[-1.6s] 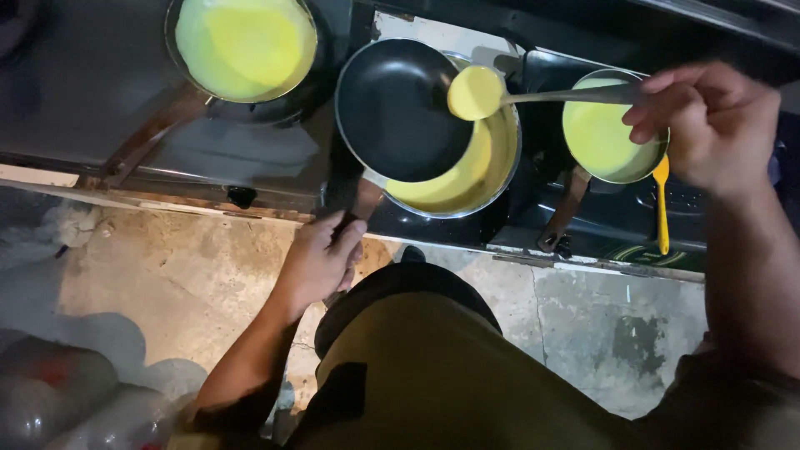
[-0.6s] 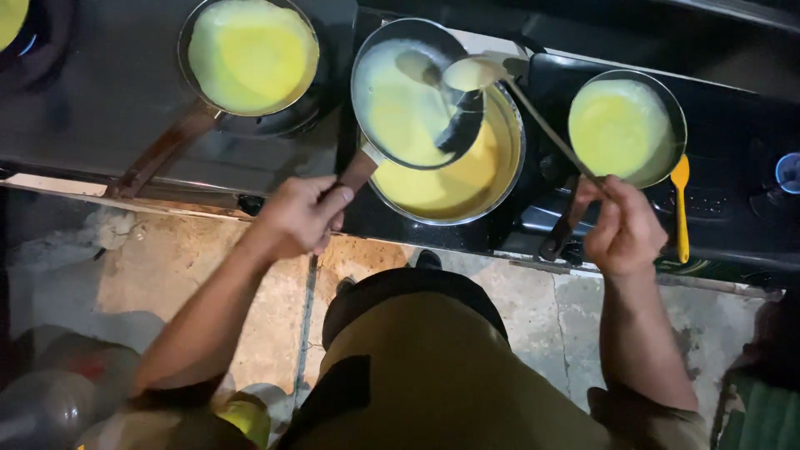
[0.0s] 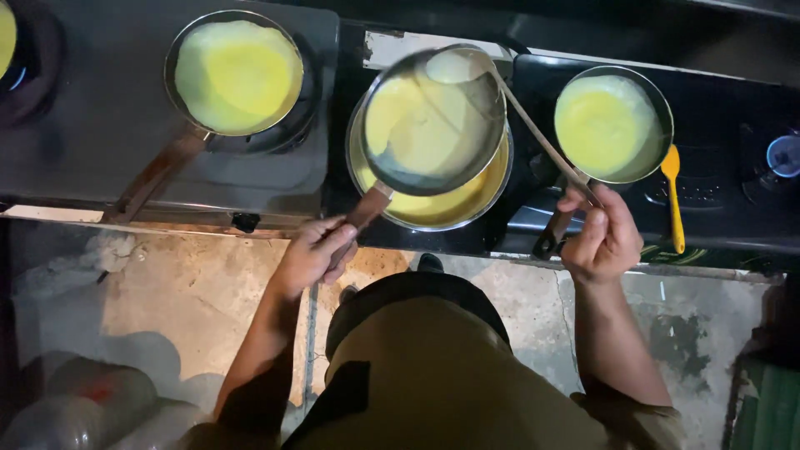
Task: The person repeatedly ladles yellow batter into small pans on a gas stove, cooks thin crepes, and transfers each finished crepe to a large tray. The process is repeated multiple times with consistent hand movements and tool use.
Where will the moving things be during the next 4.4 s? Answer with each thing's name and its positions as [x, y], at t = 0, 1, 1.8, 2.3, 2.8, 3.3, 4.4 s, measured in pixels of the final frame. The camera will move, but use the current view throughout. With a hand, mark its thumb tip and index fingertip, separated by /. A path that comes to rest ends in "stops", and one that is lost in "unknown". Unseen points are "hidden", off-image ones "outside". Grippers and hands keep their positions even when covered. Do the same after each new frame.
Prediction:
small frying pan with wooden handle: [434, 121] [420, 120] [364, 136] [677, 162] outside outside hidden
metal ladle: [512, 106] [499, 123] [482, 210] stops
left hand: [349, 226]/[360, 228] [339, 232]/[338, 211] [284, 259]/[298, 239] [563, 280]/[566, 269] [797, 244]/[792, 228] outside/[785, 209] outside
right hand: [600, 208]/[600, 184] [573, 231]/[572, 206] [496, 240]/[501, 222] [603, 283]/[593, 264] outside outside [257, 396]/[234, 385]

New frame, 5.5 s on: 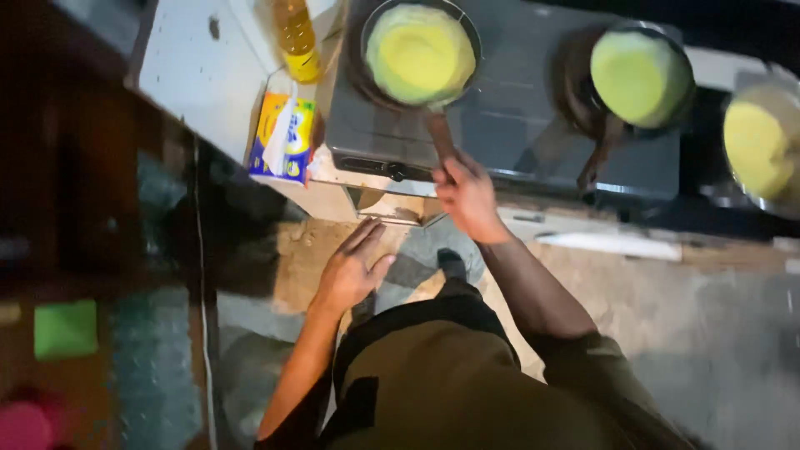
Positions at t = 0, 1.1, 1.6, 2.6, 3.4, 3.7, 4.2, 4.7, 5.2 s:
small frying pan with wooden handle: [420, 54] [631, 346] [794, 431] outside outside outside outside outside outside
thin yellow crepe: [420, 54] [622, 340] [785, 424] outside outside outside outside outside outside
left hand: [389, 255]/[379, 222] [589, 299]/[592, 281] [745, 366]/[740, 354] outside outside outside outside outside outside
right hand: [450, 162]/[442, 156] outside/[585, 446] outside outside outside outside outside outside outside

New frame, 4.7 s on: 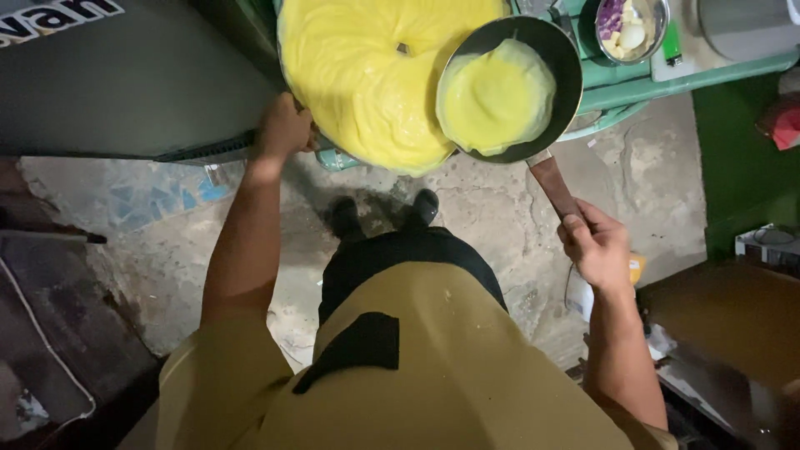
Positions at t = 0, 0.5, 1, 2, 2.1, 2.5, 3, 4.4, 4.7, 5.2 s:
small frying pan with wooden handle: [510, 90] [484, 84] [479, 88] [512, 85] [515, 85] [534, 84] [553, 80] outside outside outside
thin yellow crepe: [496, 98] [465, 93] [455, 98] [443, 101] [441, 103] [442, 98] [454, 90] hidden hidden hidden
left hand: [313, 105]/[307, 114] [407, 89]/[401, 84] [397, 87]/[389, 95] [417, 58]/[412, 60] [410, 53]/[406, 55] [418, 53]/[414, 43] [475, 139]/[468, 140] outside outside outside
right hand: [569, 217]/[561, 201] [542, 216]/[541, 198] [536, 216]/[535, 197] [549, 219]/[555, 197] [552, 219]/[557, 198] [555, 219]/[567, 196] [571, 215]/[581, 193] outside outside outside

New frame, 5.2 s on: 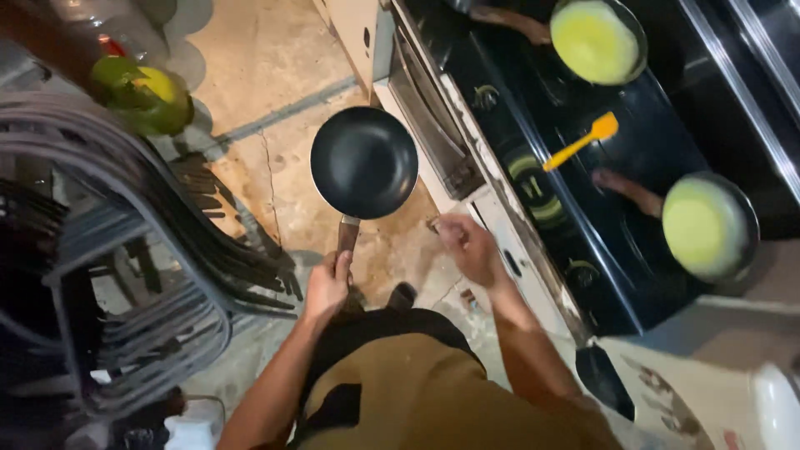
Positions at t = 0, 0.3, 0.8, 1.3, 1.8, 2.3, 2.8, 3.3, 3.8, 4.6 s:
small frying pan with wooden handle: [364, 162] [337, 57] outside outside outside outside outside outside outside outside
left hand: [346, 258]/[347, 270] [318, 154]/[319, 164] outside outside outside outside outside outside outside outside
right hand: [446, 233]/[446, 221] [473, 38]/[483, 24] outside outside outside outside outside outside outside outside

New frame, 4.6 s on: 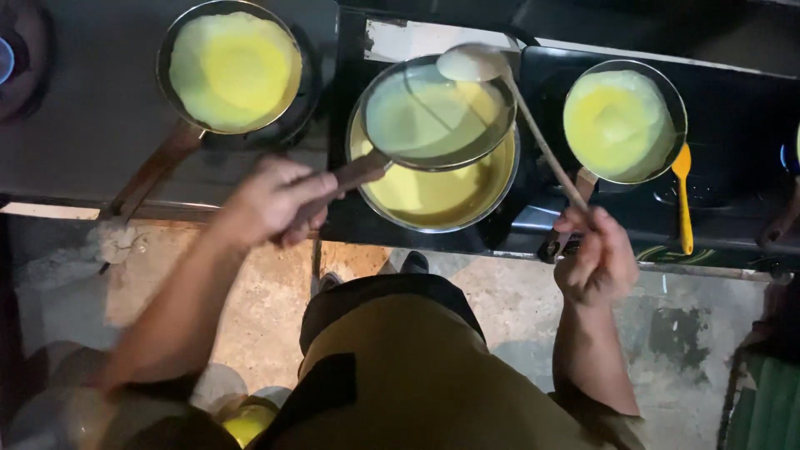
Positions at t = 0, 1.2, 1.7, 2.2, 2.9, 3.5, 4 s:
small frying pan with wooden handle: [440, 112] [171, 110] outside outside outside hidden hidden
small frying pan with wooden handle: [230, 67] [230, 67] [230, 67] [230, 68] [320, 306] [372, 443] outside
metal ladle: [525, 115] [395, 213] [258, 209] [258, 209] hidden hidden hidden
thin yellow crepe: [235, 71] [235, 71] [235, 71] [236, 70] [321, 299] [370, 433] outside
left hand: [330, 181]/[328, 204] [127, 256]/[143, 262] outside outside [198, 308]/[191, 287] [319, 401]/[321, 379] [400, 423]/[410, 396]
right hand: [594, 235]/[602, 213] [440, 223]/[465, 218] [140, 213]/[155, 218] [174, 187]/[165, 193] outside/[243, 449] outside outside

